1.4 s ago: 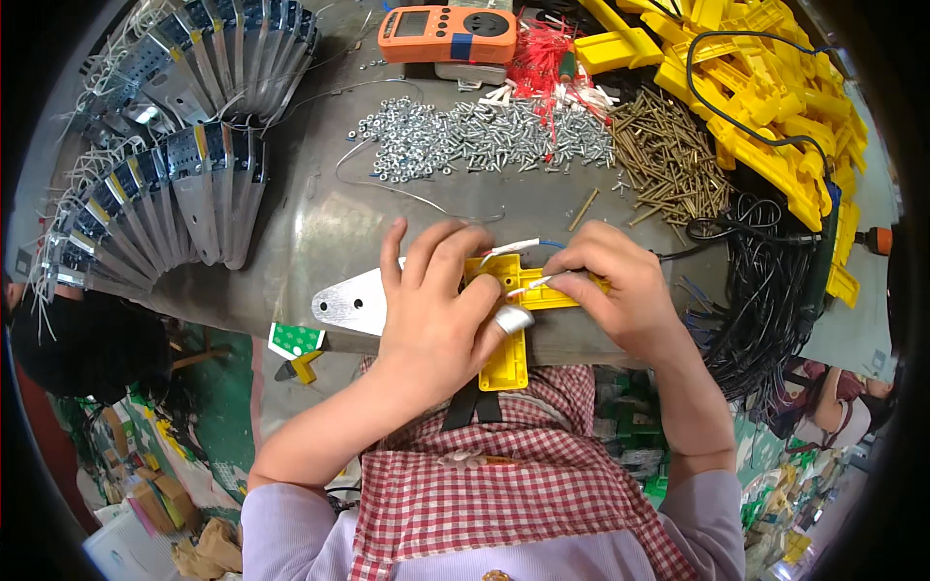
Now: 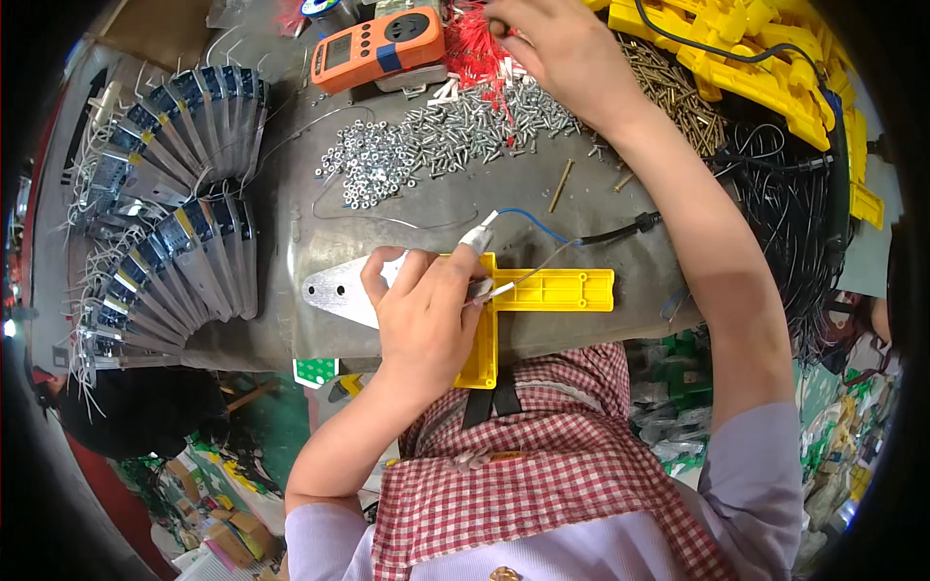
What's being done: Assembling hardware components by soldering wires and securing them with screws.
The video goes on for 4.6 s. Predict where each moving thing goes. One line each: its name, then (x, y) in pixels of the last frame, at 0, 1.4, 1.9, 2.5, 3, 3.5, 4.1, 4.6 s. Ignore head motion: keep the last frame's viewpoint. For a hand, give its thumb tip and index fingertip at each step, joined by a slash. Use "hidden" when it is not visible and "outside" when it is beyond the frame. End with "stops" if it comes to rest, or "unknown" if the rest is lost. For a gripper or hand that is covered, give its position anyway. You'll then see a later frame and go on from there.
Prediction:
yellow tool housing with metal heating plate: (468, 295) (399, 303) (440, 292) (445, 260) (427, 260) (416, 265) (447, 262) (441, 266)
black power cord: (639, 225) (639, 225) (639, 225) (693, 220) (669, 224) stops
left hand: (466, 294)/(472, 249) (511, 320)/(468, 214) (544, 345)/(550, 293) (502, 301)/(538, 262) (505, 292)/(510, 244) (492, 276)/(520, 217) (494, 371)/(490, 308) (484, 368)/(475, 319)
right hand: (502, 35)/(492, 13) (459, 256)/(474, 319) (582, 46)/outside (625, 259)/(620, 234) (531, 268)/(522, 249) (525, 268)/(523, 253) (510, 270)/(476, 241) (741, 108)/(734, 83)

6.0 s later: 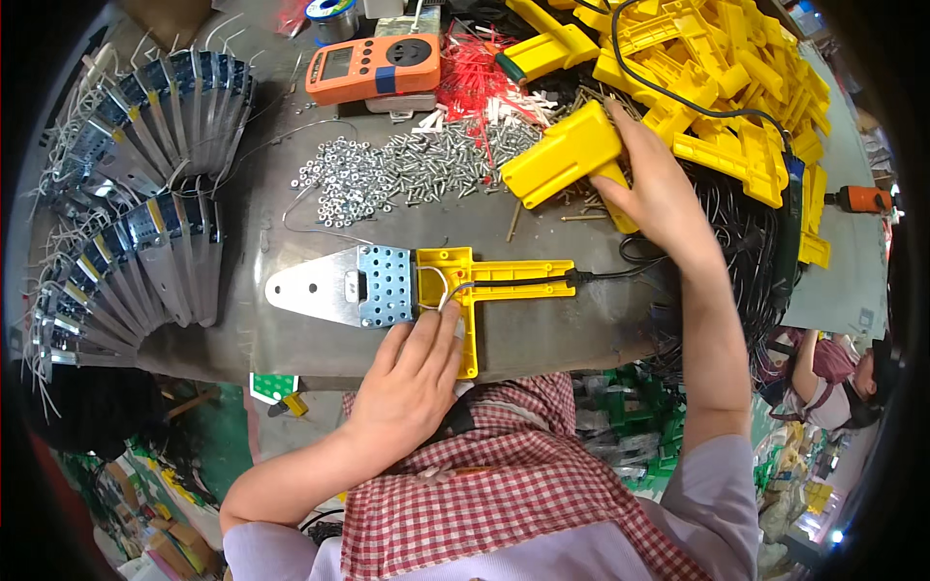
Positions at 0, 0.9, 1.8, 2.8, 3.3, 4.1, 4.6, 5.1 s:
yellow tool housing with metal heating plate: (421, 285) (417, 285) (396, 284) (392, 322) (392, 322) (392, 322) (392, 320) (401, 316)
yellow plastic housing cover: (574, 157) (586, 183) (461, 298) (452, 319) (452, 319) (452, 319) (444, 329) (459, 326)
left hand: (444, 386)/(449, 337) (445, 381)/(447, 335) (422, 408)/(421, 353) (424, 243)/(425, 223) (400, 207)/(422, 182) (422, 423)/(421, 391) (437, 434)/(445, 412) (444, 331)/(442, 269)
right hand: (601, 174)/(613, 101) (613, 195)/(629, 157) (501, 305)/(493, 242) (535, 178)/(531, 169) (509, 195)/(504, 185) (489, 373)/(490, 353) (456, 289)/(434, 271) (530, 201)/(521, 189)

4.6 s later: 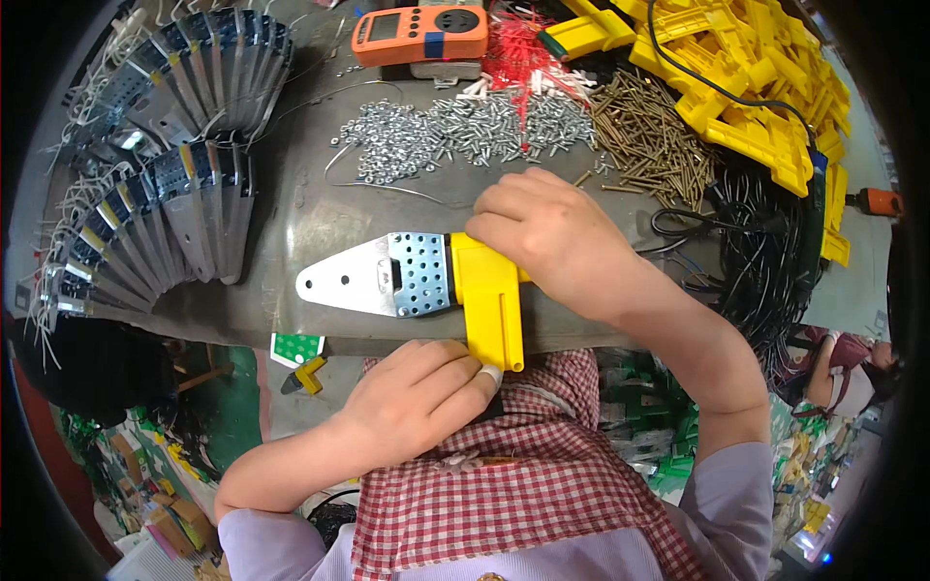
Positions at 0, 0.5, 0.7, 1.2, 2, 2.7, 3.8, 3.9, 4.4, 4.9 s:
yellow tool housing with metal heating plate: (440, 272) (452, 267) (454, 273) (454, 273) (454, 273) (454, 273) (463, 279) (465, 271) (466, 275) (442, 271)
yellow plastic housing cover: (491, 288) (511, 281) (528, 285) (528, 285) (528, 285) (528, 285) (539, 296) (544, 291) (535, 307) (512, 296)
dark green electric screwdriver: (814, 218) (814, 218) (814, 218) (814, 218) (814, 218) (814, 218) (814, 218) (814, 218) (809, 209) (794, 250)
left hand: (472, 403)/(485, 377) (488, 294)/(491, 228) (498, 253)/(507, 208) (532, 171)/(548, 160) (559, 250)/(583, 228) (553, 173)/(574, 151) (485, 268)/(519, 254) (485, 275)/(503, 254) (544, 309)/(568, 264) (553, 302)/(569, 265)
right hand: (503, 250)/(482, 230) (576, 173)/(568, 161) (568, 147)/(570, 143) (603, 290)/(607, 267) (607, 270)/(613, 252) (601, 320)/(597, 306) (507, 350)/(510, 311) (497, 356)/(496, 319) (802, 250)/(820, 228) (733, 256)/(707, 201)

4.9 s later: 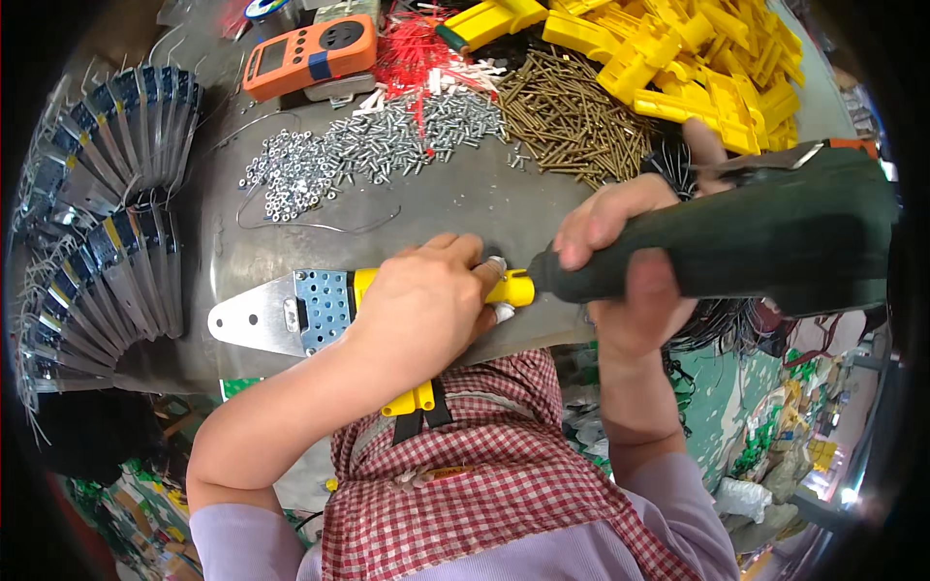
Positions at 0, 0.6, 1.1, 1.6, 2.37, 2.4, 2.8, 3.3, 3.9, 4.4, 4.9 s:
yellow tool housing with metal heating plate: (346, 306) (354, 306) (361, 297) (384, 253) (360, 293) (357, 294) (369, 293) (362, 303) (382, 307) (399, 320) (401, 324)
yellow plastic housing cover: (421, 320) (415, 312) (425, 313) (462, 260) (446, 265) (444, 266) (452, 264) (444, 276) (457, 304) (465, 351) (470, 359)
dark green electric screwdriver: (734, 240) (662, 265) (658, 335) (700, 398) (584, 470) (584, 455) (454, 546) (435, 489) (588, 412) (520, 241) (415, 294)
left hand: (479, 313)/(490, 272) (488, 310)/(482, 299) (480, 320)/(488, 282) (509, 237)/(512, 199) (439, 305)/(425, 212) (439, 305)/(421, 214) (446, 308)/(434, 208) (408, 304)/(422, 234) (415, 335)/(447, 274) (422, 358)/(464, 325) (426, 358)/(465, 329)
right hand: (648, 259)/(618, 190) (580, 343)/(583, 166) (574, 389)/(614, 191) (663, 477)/(749, 169) (500, 456)/(591, 222) (494, 447)/(600, 209) (488, 555)/(560, 330) (503, 500)/(440, 326) (521, 433)/(553, 172) (496, 355)/(569, 79) (470, 379)/(402, 224)

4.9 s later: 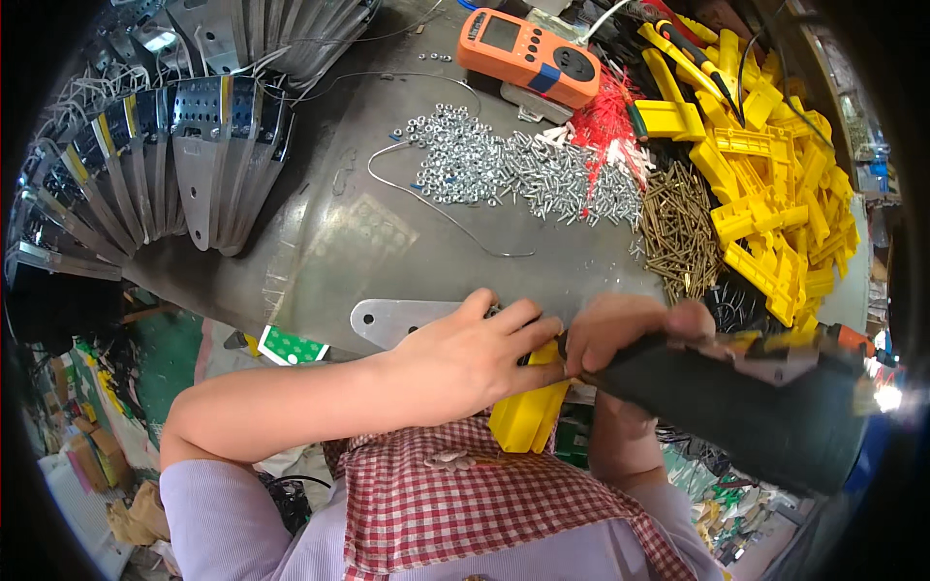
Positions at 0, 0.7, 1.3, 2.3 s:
yellow plastic housing cover: (532, 395) (532, 370) stops
dark green electric screwdriver: (727, 399) (688, 362) (674, 364) (669, 359)
left hand: (507, 385)/(549, 372) (478, 374)/(508, 296) (477, 380)/(506, 303) (461, 216)/(492, 203)
right hand: (636, 433)/(656, 319) (748, 365)/(737, 331) (732, 366)/(721, 331) (724, 362)/(715, 324)

